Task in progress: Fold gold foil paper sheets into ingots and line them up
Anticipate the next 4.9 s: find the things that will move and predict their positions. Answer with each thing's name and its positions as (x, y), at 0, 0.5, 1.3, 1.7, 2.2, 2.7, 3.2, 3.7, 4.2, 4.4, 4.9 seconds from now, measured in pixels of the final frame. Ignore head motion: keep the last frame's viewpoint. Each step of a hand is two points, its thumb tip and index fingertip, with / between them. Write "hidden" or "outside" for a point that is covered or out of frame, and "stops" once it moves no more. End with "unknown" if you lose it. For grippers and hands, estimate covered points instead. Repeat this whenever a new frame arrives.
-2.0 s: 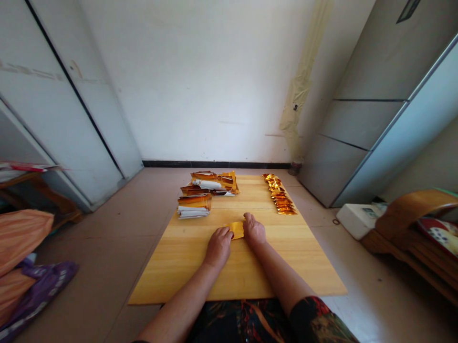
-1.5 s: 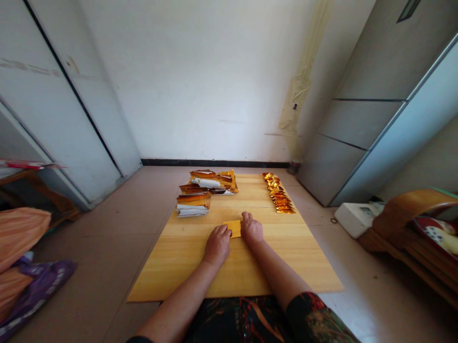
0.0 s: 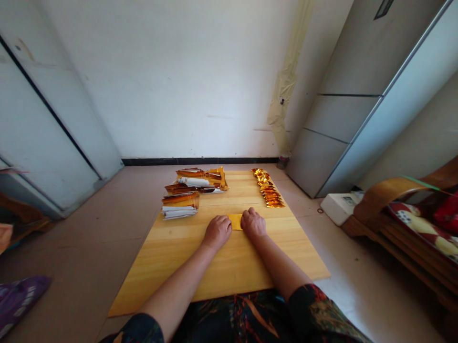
right hand: (245, 216)/(245, 217) (244, 214)/(244, 213) (235, 225)/(235, 224) (237, 226)/(236, 224) (248, 228)/(244, 224) (253, 226)/(248, 224) (227, 226)/(229, 213) (236, 228)/(238, 211) (239, 225)/(240, 228) stops

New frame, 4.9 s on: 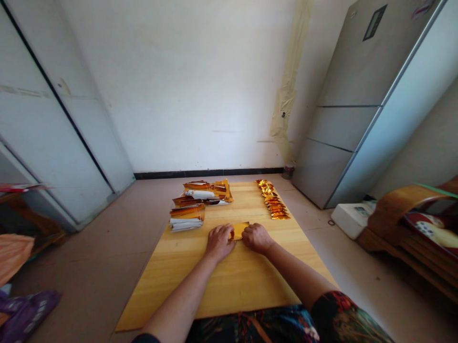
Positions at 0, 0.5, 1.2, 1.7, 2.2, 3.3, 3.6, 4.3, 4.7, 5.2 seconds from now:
left hand: (233, 241)/(234, 233) (233, 237)/(234, 236) (229, 233)/(231, 236) (229, 228)/(230, 224) (230, 227)/(231, 226) (229, 227)/(229, 227) (231, 229)/(233, 228) (235, 235)/(237, 237) stops
right hand: (244, 238)/(245, 241) (239, 239)/(241, 238) (247, 231)/(245, 233) (248, 230)/(247, 224) (249, 230)/(248, 229) (247, 228)/(247, 230) (247, 230)/(247, 231) (248, 232)/(249, 234) (253, 228)/(251, 230) (241, 228)/(241, 218)

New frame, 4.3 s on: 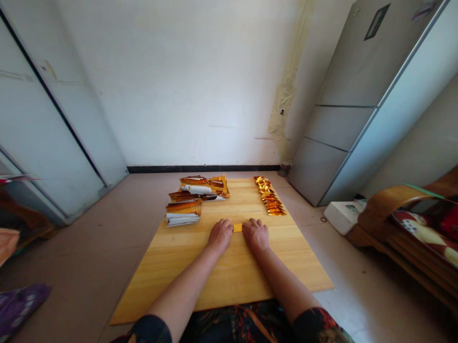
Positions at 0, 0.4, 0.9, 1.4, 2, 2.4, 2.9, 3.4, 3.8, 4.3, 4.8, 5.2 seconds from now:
right hand: (244, 227)/(245, 229) (250, 223)/(247, 226) (237, 224)/(238, 214) (250, 223)/(248, 213) (240, 223)/(244, 211) (231, 228)/(239, 216) (237, 231)/(243, 215) (247, 231)/(251, 215) (251, 231)/(253, 215) (237, 230)/(243, 214) stops

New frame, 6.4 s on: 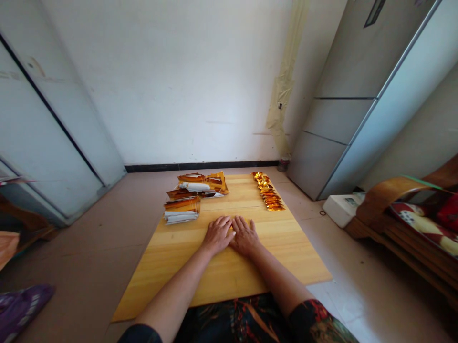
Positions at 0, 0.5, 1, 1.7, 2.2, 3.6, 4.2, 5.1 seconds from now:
gold foil paper sheet: (232, 225) (236, 224) (233, 223) (230, 225) (228, 223) (232, 225) (232, 221) (233, 215)
left hand: (233, 232)/(234, 221) (237, 241)/(233, 221) (237, 246)/(233, 222) (231, 247)/(227, 224) (227, 226)/(227, 216) stops

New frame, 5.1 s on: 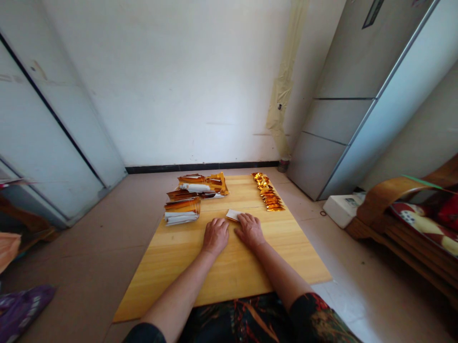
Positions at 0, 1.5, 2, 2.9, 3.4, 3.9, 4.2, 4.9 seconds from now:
left hand: (226, 229)/(230, 226) (224, 230)/(230, 224) (229, 229)/(232, 228) (230, 227)/(231, 227) (230, 223)/(231, 228) stops
right hand: (236, 228)/(236, 217) (237, 229)/(236, 221) (241, 226)/(238, 222) (242, 226)/(243, 229) (245, 222)/(246, 225) (245, 220)/(247, 222) stops

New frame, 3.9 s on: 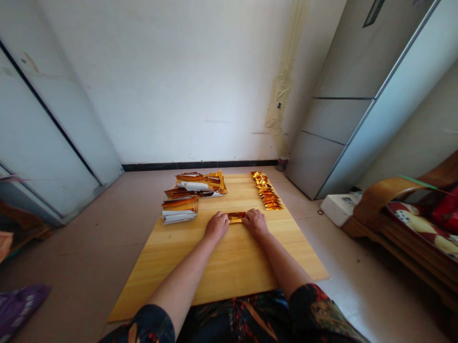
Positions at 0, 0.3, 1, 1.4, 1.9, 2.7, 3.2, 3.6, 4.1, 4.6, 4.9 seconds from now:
right hand: (243, 218)/(245, 220) (243, 218)/(245, 219) (243, 217)/(245, 218) (243, 217)/(245, 218) (244, 218)/(248, 219) (242, 219)/(240, 220) (234, 222)/(240, 218) (243, 223)/(241, 219) (251, 220)/(247, 220) (237, 222)/(236, 219) (235, 223)/(236, 218)

